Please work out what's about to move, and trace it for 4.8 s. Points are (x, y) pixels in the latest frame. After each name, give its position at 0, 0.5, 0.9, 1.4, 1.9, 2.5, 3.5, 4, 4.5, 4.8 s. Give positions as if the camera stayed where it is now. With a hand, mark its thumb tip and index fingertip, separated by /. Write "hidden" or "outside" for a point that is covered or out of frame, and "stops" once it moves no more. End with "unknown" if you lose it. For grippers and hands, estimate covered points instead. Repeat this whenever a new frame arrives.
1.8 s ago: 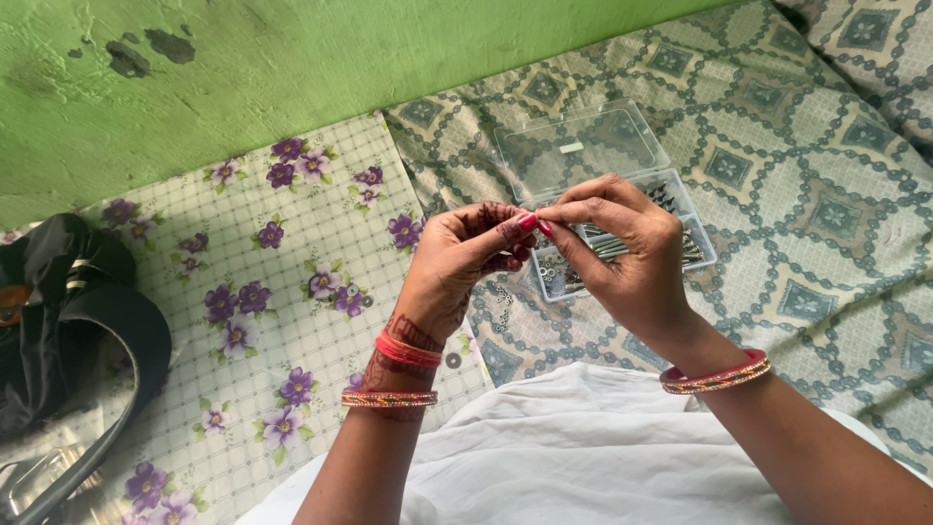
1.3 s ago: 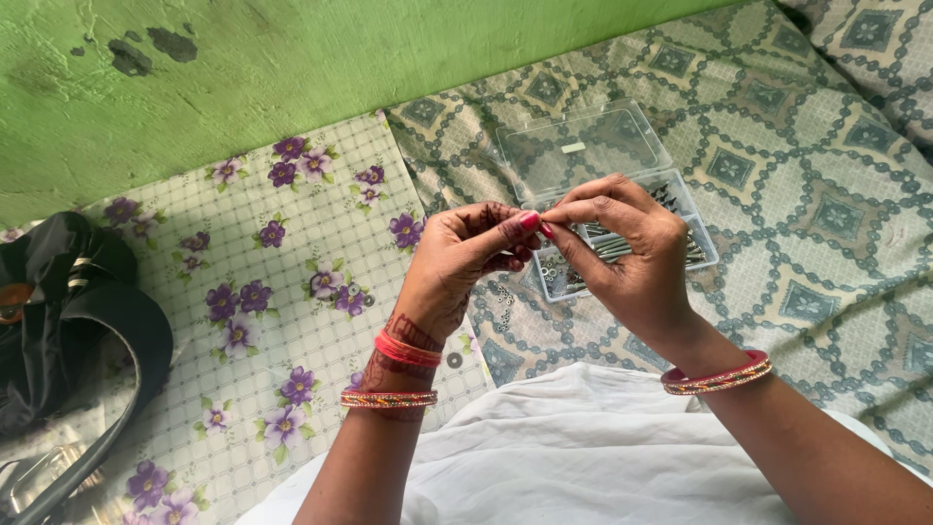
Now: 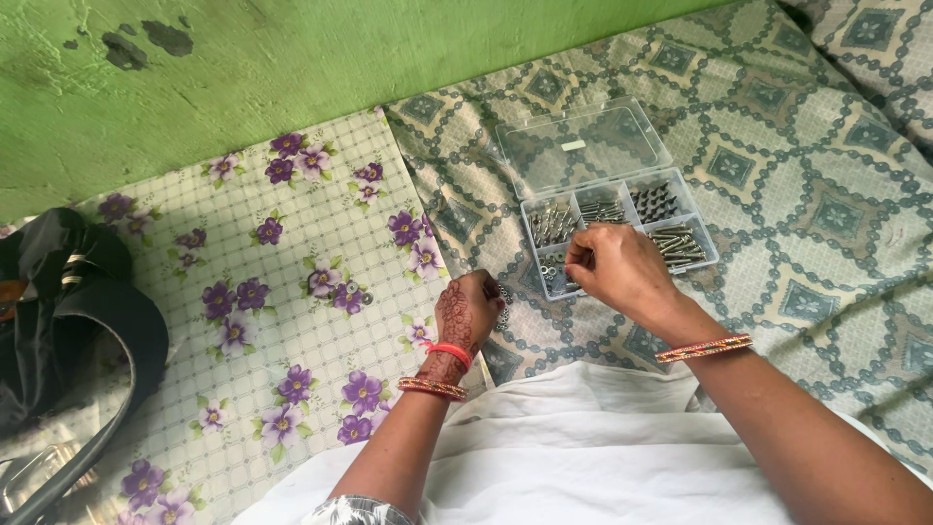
small metal screw with nut: hidden (520, 244) (537, 215) (543, 212) (541, 211) (546, 208) stops
left hand: (498, 302)/(495, 296) (518, 246)/(517, 250) (527, 218)/(534, 217) (521, 215)/(533, 213) (520, 212)/(532, 213) (526, 212)/(538, 212) stops
right hand: (574, 272)/(578, 268) (548, 240)/(546, 228) (550, 222)/(543, 208) (553, 219)/(553, 207) stops

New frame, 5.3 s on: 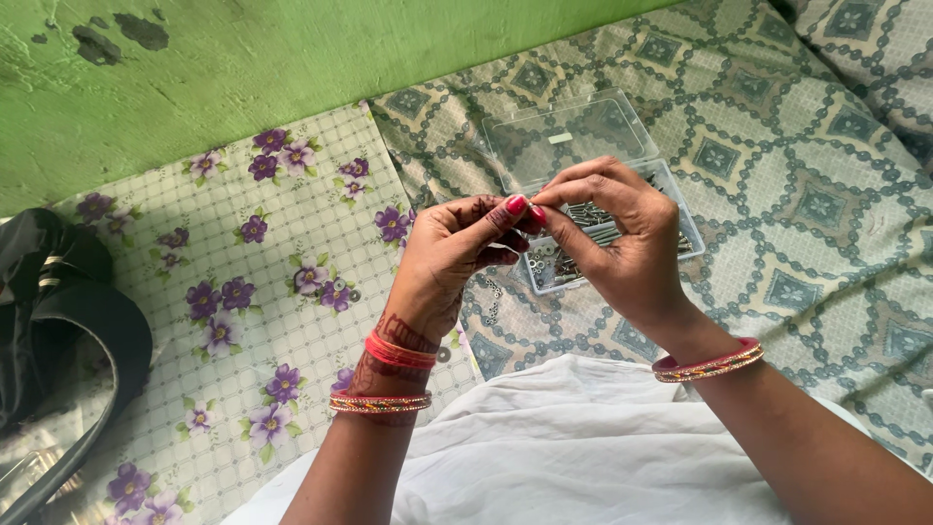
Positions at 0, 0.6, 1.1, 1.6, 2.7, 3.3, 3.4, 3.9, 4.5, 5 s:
left hand: (506, 208)/(524, 217) (508, 212)/(515, 214) (506, 211)/(514, 212) (507, 210)/(517, 210) (509, 212)/(517, 212) (511, 210)/(520, 207) (510, 211)/(519, 209) (512, 209)/(517, 211) (489, 275)/(487, 271) (490, 283)/(487, 278)
right hand: (539, 217)/(540, 202) (539, 218)/(539, 207) (534, 220)/(534, 207) (541, 219)/(540, 202) (537, 221)/(537, 207) (543, 217)/(544, 200) (543, 218)/(538, 206) (537, 222)/(535, 206) (568, 250)/(567, 242) (550, 253)/(555, 244)

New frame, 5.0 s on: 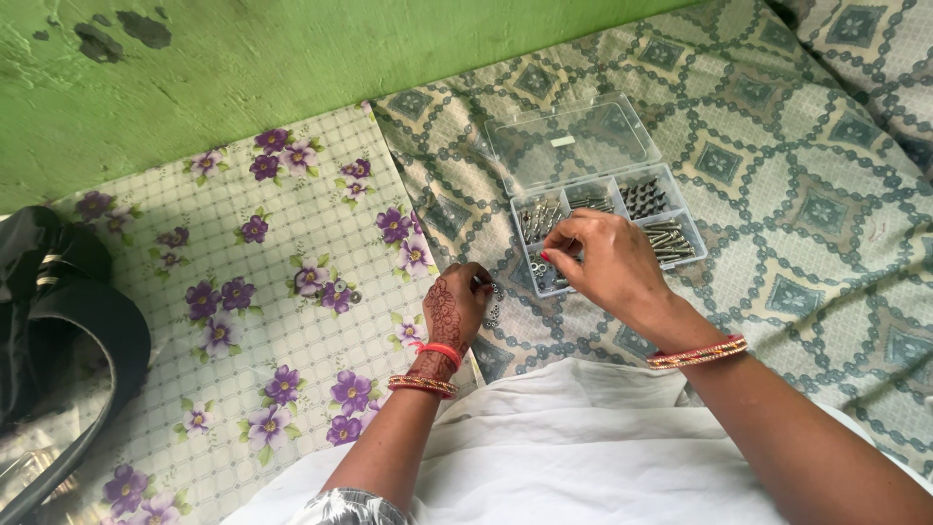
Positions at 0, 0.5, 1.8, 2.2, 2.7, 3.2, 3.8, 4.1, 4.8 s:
small metal screw with nut: hidden (506, 209) (530, 207) stops
left hand: (488, 286)/(485, 282) (499, 216)/(497, 213) (511, 209)/(521, 209) stops
right hand: (548, 258)/(553, 248) (555, 208)/(543, 187) (543, 216)/(544, 203) (543, 217)/(543, 205) (540, 218)/(540, 206) (539, 219)/(539, 205) (541, 218)/(544, 204) (538, 220)/(541, 207) (537, 222)/(540, 210)

